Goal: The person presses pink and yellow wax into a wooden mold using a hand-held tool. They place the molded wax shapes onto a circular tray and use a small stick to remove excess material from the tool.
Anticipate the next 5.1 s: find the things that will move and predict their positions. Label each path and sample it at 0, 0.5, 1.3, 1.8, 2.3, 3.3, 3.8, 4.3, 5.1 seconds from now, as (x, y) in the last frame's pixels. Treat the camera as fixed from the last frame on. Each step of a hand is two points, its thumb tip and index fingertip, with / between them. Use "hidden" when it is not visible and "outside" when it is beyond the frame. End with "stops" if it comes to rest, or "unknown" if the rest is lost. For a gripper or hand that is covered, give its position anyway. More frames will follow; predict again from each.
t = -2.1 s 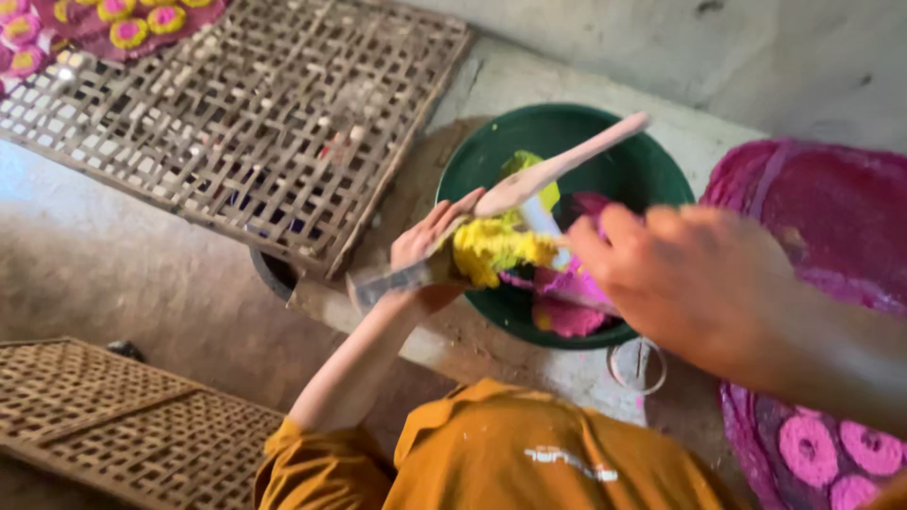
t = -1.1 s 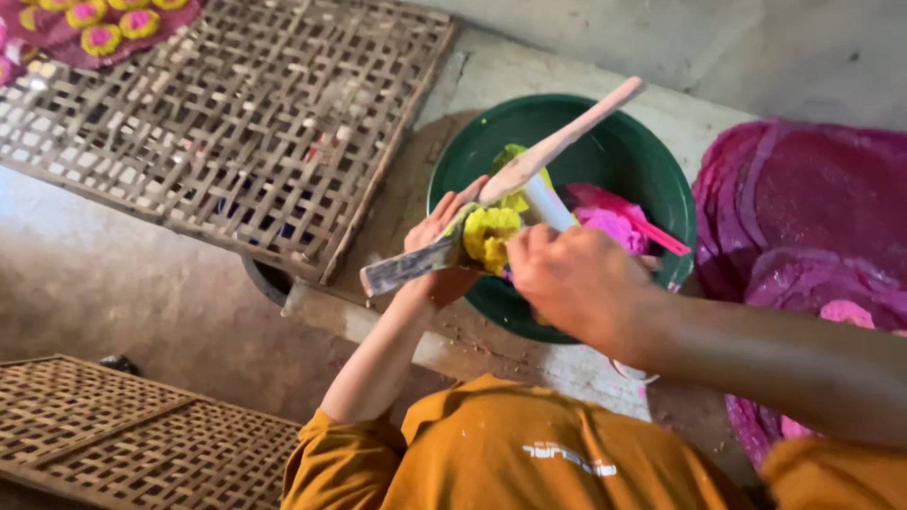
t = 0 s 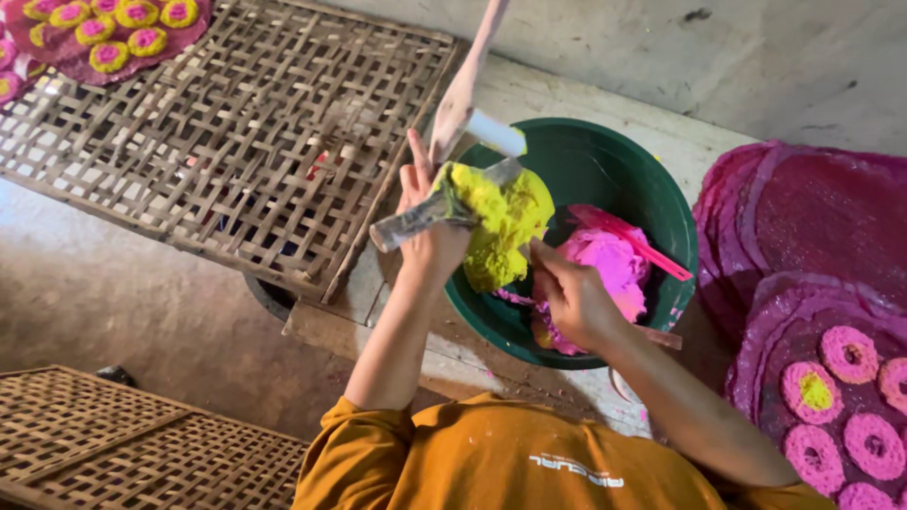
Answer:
wooden press with brass nozzle and yellow dough: (451, 191) (556, 197) outside outside outside outside outside outside outside
wooden spatula with yellow dough: (517, 252) (531, 260) (552, 273) stops
left hand: (468, 204)/(456, 170) (528, 271)/(536, 238) outside outside (827, 309)/(857, 322) (876, 358)/(901, 379) outside (884, 309)/(904, 328) outside
right hand: (542, 274)/(534, 244) (597, 249)/(562, 191) outside outside outside outside outside outside outside

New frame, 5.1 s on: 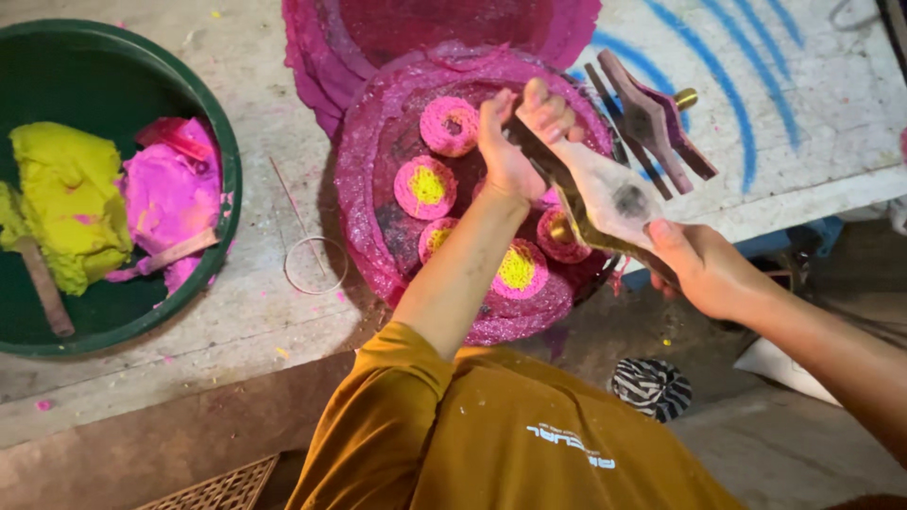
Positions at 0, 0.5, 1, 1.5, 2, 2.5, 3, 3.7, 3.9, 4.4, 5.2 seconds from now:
wooden press with brass nozzle and yellow dough: (602, 198) (615, 144) (592, 123) (561, 93) (521, 73) (487, 85) outside (327, 19) stops
magenta mesh mat with eight dough rounds: (489, 198) (489, 198) (489, 198) (489, 198) (489, 198) (489, 198) (489, 198) (489, 198) (481, 210) (507, 199) (549, 173)
left hand: (508, 96)/(530, 111) (506, 31)/(528, 48) (480, 19)/(510, 38) outside/(492, 10) outside outside/(404, 16) (231, 62)/(214, 23) (350, 265)/(353, 244) (360, 235)/(355, 208) (390, 217)/(372, 206) (498, 119)/(487, 122)
right hand: (661, 222)/(656, 269) (680, 170)/(661, 228) (642, 144)/(643, 179) (607, 112)/(609, 138) (573, 88)/(583, 125) (531, 87)/(544, 116) (465, 35)/(467, 68) (398, 76)/(392, 40) (571, 109)/(573, 97) (599, 145)/(612, 141) (671, 103)/(667, 104)

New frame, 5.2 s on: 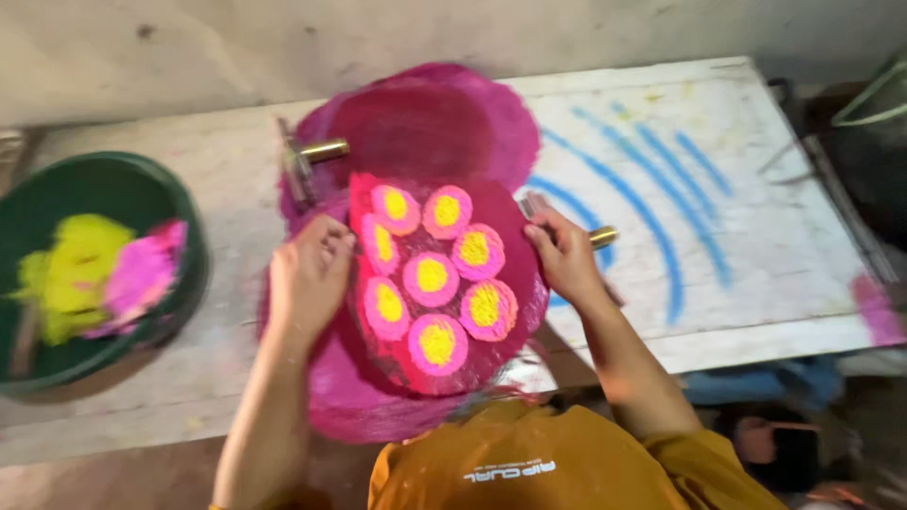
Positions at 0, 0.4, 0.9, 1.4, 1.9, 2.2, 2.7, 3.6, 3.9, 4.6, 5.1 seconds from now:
wooden press with brass nozzle and pink dough: (588, 241) (588, 241) (588, 241) (561, 227) (607, 193) (611, 211) (544, 183) (295, 258) (318, 259) (335, 262) (500, 218)
magenta mesh mat with eight dough rounds: (432, 278) (641, 159) (695, 109) (650, 109) stops
small white ring mold: (196, 336) (196, 336) (196, 336) (196, 336) (196, 336) (222, 339) (234, 297) (275, 304) (275, 304) (275, 304) (304, 295)
left hand: (348, 237)/(343, 238) (569, 120)/(562, 122) (588, 129)/(569, 114) (315, 347)/(277, 333) (271, 354)/(258, 338) (261, 355)/(259, 348) (274, 335)/(270, 324) (152, 238)/(181, 247) (198, 245)/(220, 252) (216, 246)/(237, 241) (329, 324)/(269, 264)
right hand: (531, 230)/(531, 229) (750, 113)/(754, 115) (741, 120)/(751, 101) (572, 240)/(591, 194) (595, 232)/(611, 231) (599, 256)/(603, 234) (539, 253)/(525, 222) (327, 256)/(374, 284) (335, 259)/(379, 275) (365, 258)/(405, 276) (526, 269)/(501, 291)

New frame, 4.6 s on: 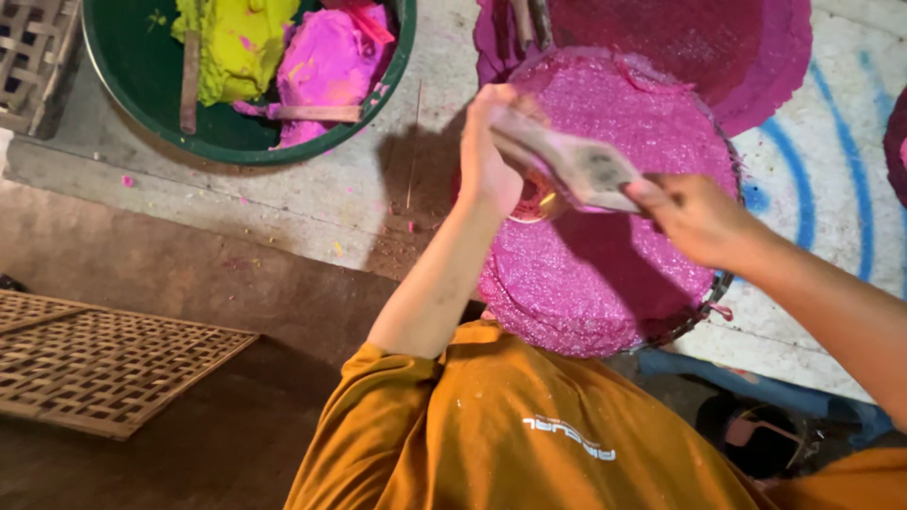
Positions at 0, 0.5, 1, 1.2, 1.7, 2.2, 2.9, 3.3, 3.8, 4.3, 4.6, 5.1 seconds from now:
wooden press with brass nozzle and pink dough: (584, 170) (797, 209) (770, 212) (713, 219) (445, 369) (271, 215) (278, 168) (285, 168) (87, 104) (165, 127) (240, 157) (243, 162)
wooden spatula with pink dough: (317, 113) (317, 113) (317, 113) (317, 113) (317, 113) (317, 113) (317, 113) (317, 113) (296, 127) (325, 99) (340, 85) (327, 79)
small white ring mold: (527, 195) (538, 191) (583, 129) stops
left hand: (485, 95)/(503, 99) (543, 231)/(522, 141) (677, 178)/(695, 102) (644, 291)/(674, 218) (416, 373)/(449, 346) (168, 228)/(201, 218) (231, 212)/(248, 195) (233, 217)/(255, 199) (106, 133)/(104, 107) (200, 140)/(207, 134) (266, 146)/(261, 136) (270, 145)/(257, 127)
right hand: (635, 186)/(640, 218) (837, 288)/(742, 284) (800, 257)/(732, 295) (729, 300)/(704, 304) (490, 399)/(511, 332) (410, 176)/(427, 168) (283, 163)/(229, 164) (268, 119)/(191, 160) (287, 140)/(288, 106) (338, 144)/(340, 134) (340, 141)/(334, 131) (351, 68)/(318, 65)

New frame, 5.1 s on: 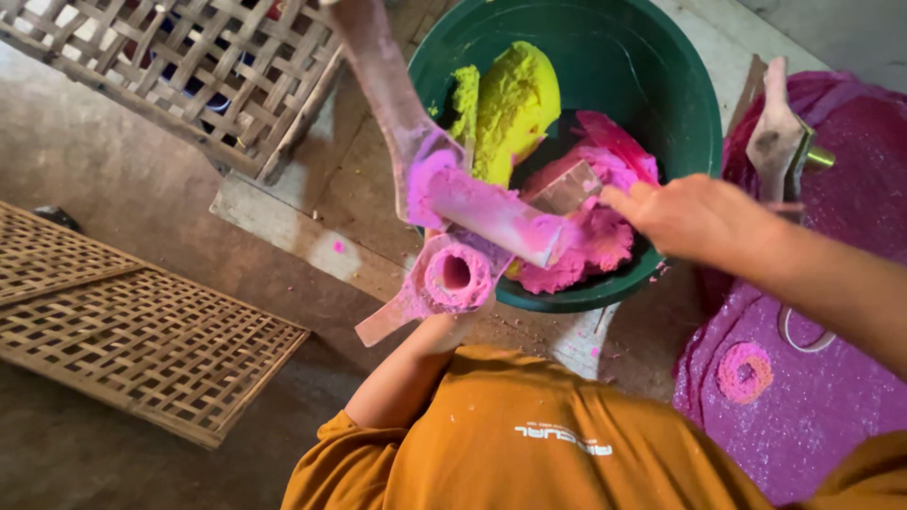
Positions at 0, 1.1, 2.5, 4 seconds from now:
wooden press with brass nozzle and pink dough: (453, 234) (537, 255) (552, 230) (516, 144)
wooden spatula with pink dough: (581, 187) (734, 318) (834, 356) (622, 234)
left hand: (507, 239)/(492, 213) (559, 294)/(569, 229) (554, 249)/(566, 178) (559, 159)/(542, 88)
right hand: (651, 212)/(606, 192) (609, 316)/(601, 293) (644, 306)/(645, 281) (622, 275)/(616, 237)

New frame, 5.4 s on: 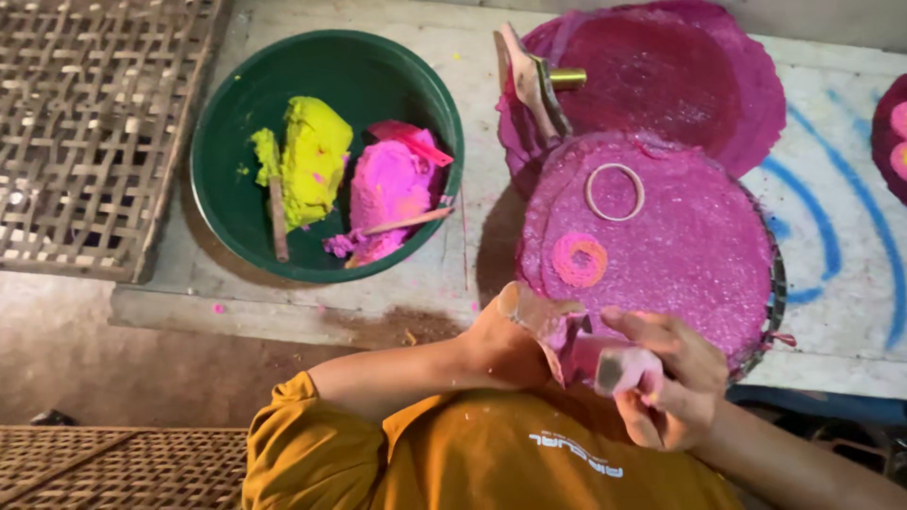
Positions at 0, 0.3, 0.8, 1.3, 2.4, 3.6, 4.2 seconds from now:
wooden press with brass nozzle and pink dough: (588, 357) (650, 300) (745, 284) (737, 304) (636, 272) (593, 263) (780, 312)
small white ring mold: (615, 191) (615, 191) (615, 191) (567, 254) (552, 274) (552, 274) (567, 272)
round tray stacked with pink mesh mats: (649, 262) (649, 262) (604, 273) (619, 288) stops
left hand: (581, 358)/(580, 337) (602, 334)/(618, 300) (525, 201)/(515, 175) (539, 290)/(547, 279) (547, 198)/(570, 154) (510, 152)/(538, 154) (553, 314)/(583, 236)
right hand: (617, 378)/(650, 371) (673, 391)/(689, 271) (727, 391)/(685, 317) (698, 399)/(670, 331) (706, 314)/(660, 325) (639, 306)/(629, 354) (850, 384)/(728, 346)

